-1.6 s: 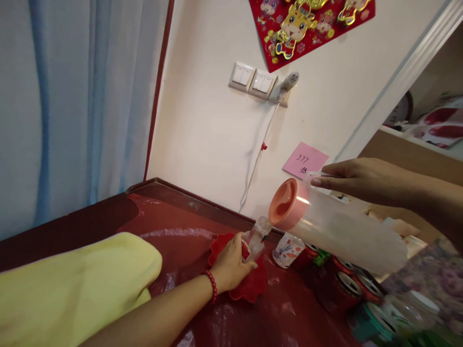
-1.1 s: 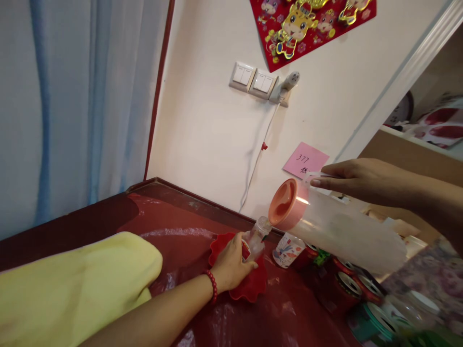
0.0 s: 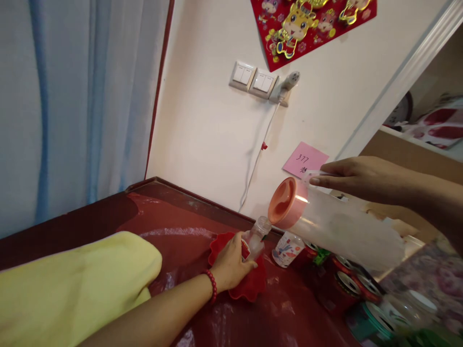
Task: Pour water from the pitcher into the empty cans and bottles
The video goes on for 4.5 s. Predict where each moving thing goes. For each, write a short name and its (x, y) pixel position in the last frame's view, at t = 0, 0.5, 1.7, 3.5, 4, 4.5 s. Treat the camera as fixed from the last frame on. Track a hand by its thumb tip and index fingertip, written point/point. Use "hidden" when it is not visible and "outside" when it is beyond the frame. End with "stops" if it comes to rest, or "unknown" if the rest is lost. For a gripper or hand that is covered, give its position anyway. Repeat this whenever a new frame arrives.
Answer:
right hand: (308, 178)/(335, 190) (306, 178)/(331, 190) (300, 178)/(326, 188) (294, 178)/(318, 186) unknown

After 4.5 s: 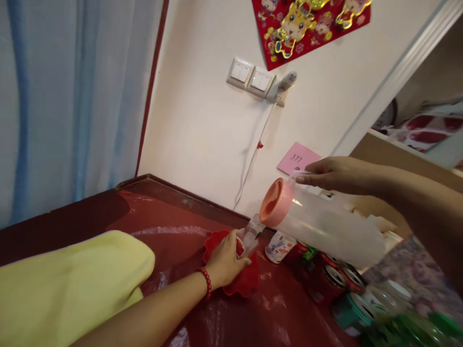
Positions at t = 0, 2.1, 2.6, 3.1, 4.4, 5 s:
white bottle cap: hidden outside outside (343, 274) (261, 216) (261, 216)
left hand: (248, 261)/(242, 236) (259, 246)/(242, 225) (253, 248)/(242, 227) (246, 255)/(241, 228) (241, 259)/(238, 232) (241, 257)/(238, 231)

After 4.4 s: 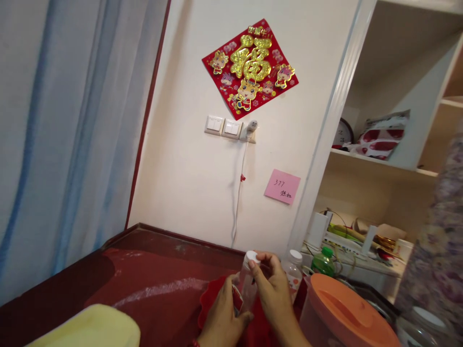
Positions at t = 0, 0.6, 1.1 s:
right hand: (253, 260)/(255, 257) (254, 259)/(255, 247) (250, 259)/(255, 247)

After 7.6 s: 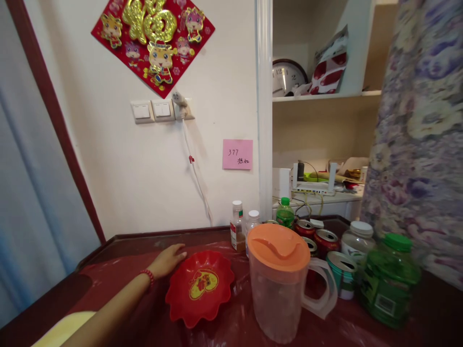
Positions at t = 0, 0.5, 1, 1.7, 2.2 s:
left hand: (188, 253)/(187, 248) (190, 261)/(192, 259) (173, 303)/(178, 294) outside/(158, 274) unknown

